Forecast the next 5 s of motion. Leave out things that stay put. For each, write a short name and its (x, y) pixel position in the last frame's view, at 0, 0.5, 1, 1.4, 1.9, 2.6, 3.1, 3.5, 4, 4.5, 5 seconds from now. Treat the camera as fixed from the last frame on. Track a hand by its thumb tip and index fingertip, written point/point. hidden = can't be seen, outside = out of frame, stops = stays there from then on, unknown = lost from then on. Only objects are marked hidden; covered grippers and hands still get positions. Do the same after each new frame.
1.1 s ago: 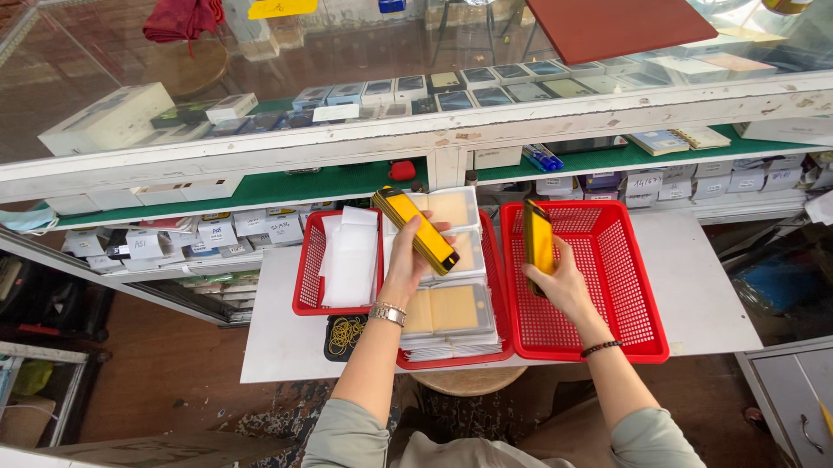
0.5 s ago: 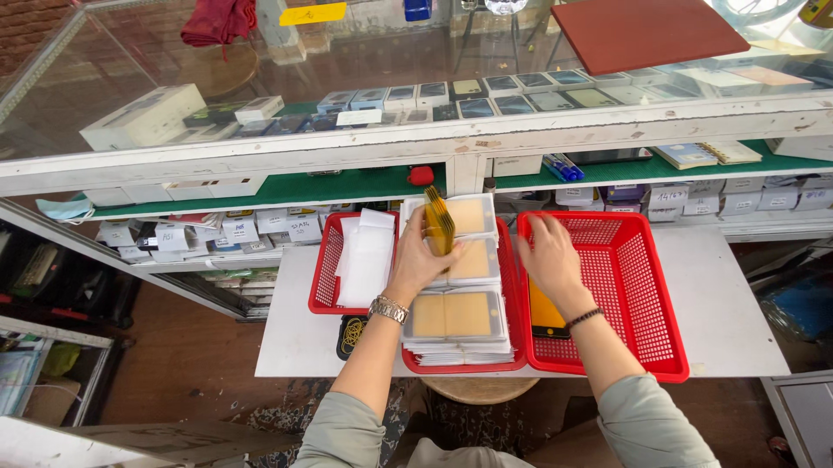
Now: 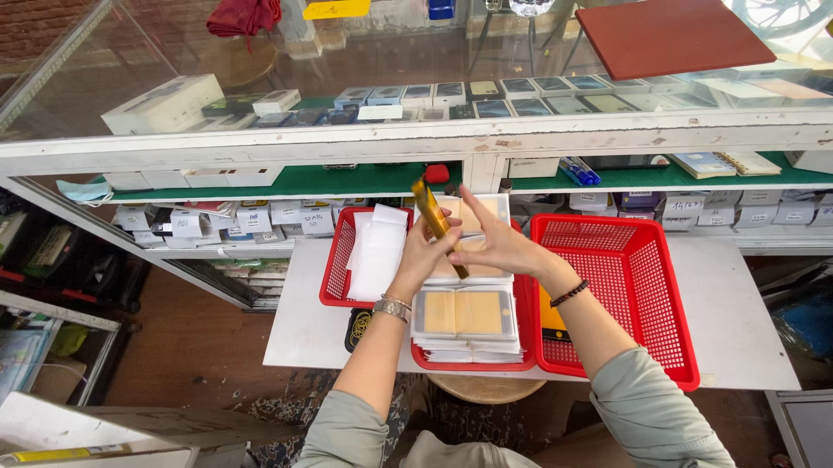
stack of yellow and black phone screen protectors: (439, 226) (463, 213) (463, 213) (463, 211) (468, 212) (473, 218) (454, 234) (450, 236) (450, 250) (461, 242) (465, 222)
yellow rubber band: hidden hidden hidden (371, 323) (367, 287) (442, 230) (460, 232) (477, 234) (487, 233) hidden hidden
left hand: (458, 231)/(449, 213) (367, 222)/(386, 247) (373, 322)/(367, 320) (370, 319)/(365, 317) (378, 295)/(369, 293) (439, 215)/(442, 204) (455, 211)/(479, 215) (444, 215)/(474, 218) (453, 238)/(482, 239) (469, 240)/(486, 228) (485, 243)/(469, 206)
right hand: (449, 256)/(464, 182) (453, 239)/(451, 232) (453, 239)/(451, 234) (455, 234)/(450, 230) (463, 233)/(450, 230) (476, 242)/(462, 235) (454, 263)/(482, 230) (492, 215)/(477, 234) (517, 199)/(495, 201) (506, 189)/(489, 189) (452, 234)/(456, 179)

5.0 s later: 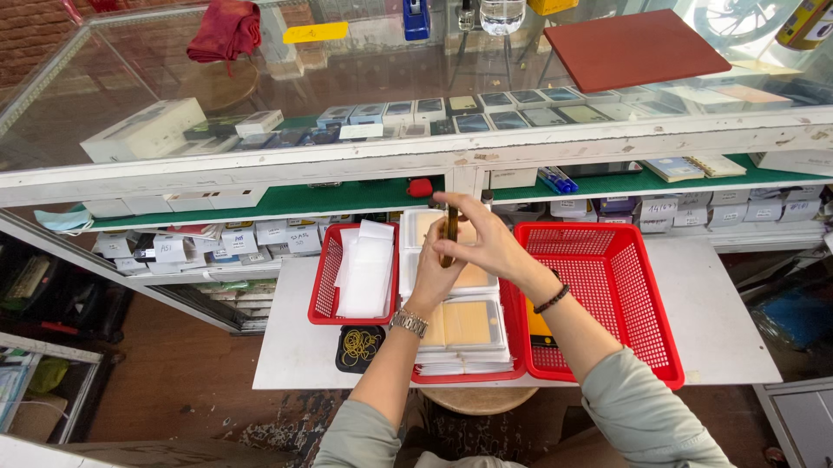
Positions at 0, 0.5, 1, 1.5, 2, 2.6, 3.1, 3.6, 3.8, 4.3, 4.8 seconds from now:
stack of yellow and black phone screen protectors: (450, 234) (441, 235) (439, 260) (458, 262) (456, 245) (552, 246) (565, 248) stops
stack of yellow and black phone screen protectors: (540, 317) (540, 317) (540, 317) (540, 317) (540, 317) (540, 317) (540, 317) (540, 317) (540, 317) (542, 298) (553, 272)
yellow rubber band: hidden hidden (469, 253) (475, 252) (481, 250) hidden hidden hidden (559, 255) (559, 255) hidden
left hand: (471, 253)/(453, 218) (462, 246)/(452, 220) (435, 245)/(465, 243) (468, 266)/(471, 248) (455, 247)/(474, 249) (531, 277)/(505, 205) (473, 266)/(455, 234) (472, 267)/(455, 234) (472, 265)/(455, 232) (474, 260)/(457, 229) (473, 240)/(456, 213)
right hand: (437, 247)/(439, 192) (465, 207)/(461, 178) (485, 208)/(456, 232) (473, 207)/(456, 228) (493, 246)/(487, 249) (531, 249)/(520, 242) (568, 230)/(559, 243) (571, 234)/(556, 244) (555, 270)/(573, 285) (532, 295)/(548, 300) (557, 273)/(545, 270)

